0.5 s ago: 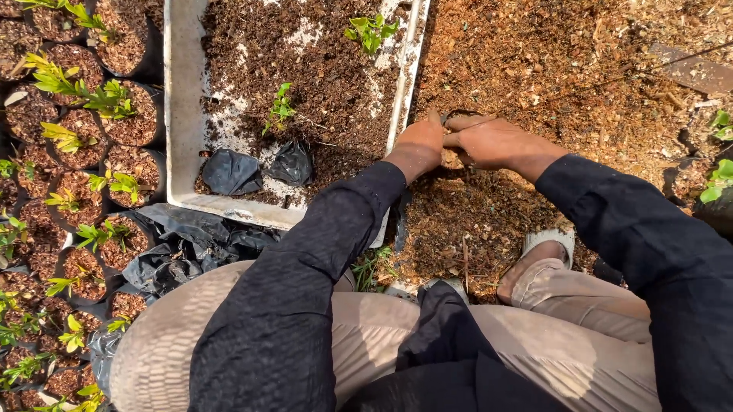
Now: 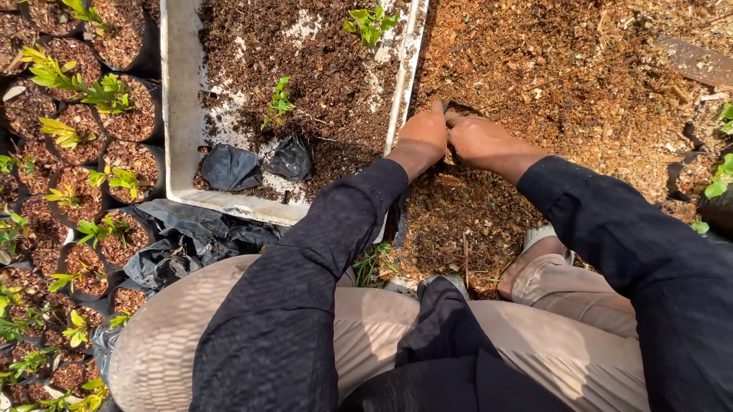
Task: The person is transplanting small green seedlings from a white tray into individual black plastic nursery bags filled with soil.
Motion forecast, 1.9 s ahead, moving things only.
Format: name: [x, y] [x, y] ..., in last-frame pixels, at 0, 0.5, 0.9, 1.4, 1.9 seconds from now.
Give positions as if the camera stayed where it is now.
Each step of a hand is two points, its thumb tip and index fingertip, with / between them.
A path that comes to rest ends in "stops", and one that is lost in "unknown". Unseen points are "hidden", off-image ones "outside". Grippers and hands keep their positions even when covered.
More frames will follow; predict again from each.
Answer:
long thin dark twig: [609, 65] [598, 53] hidden hidden hidden
left hand: [446, 135]/[435, 116] [445, 148]/[426, 111] [443, 160]/[436, 165] [441, 158]/[445, 163] [432, 162]/[436, 163]
right hand: [459, 134]/[451, 128] [475, 128]/[455, 121] [505, 82]/[488, 75] [536, 188]/[527, 137] [467, 130]/[470, 114]

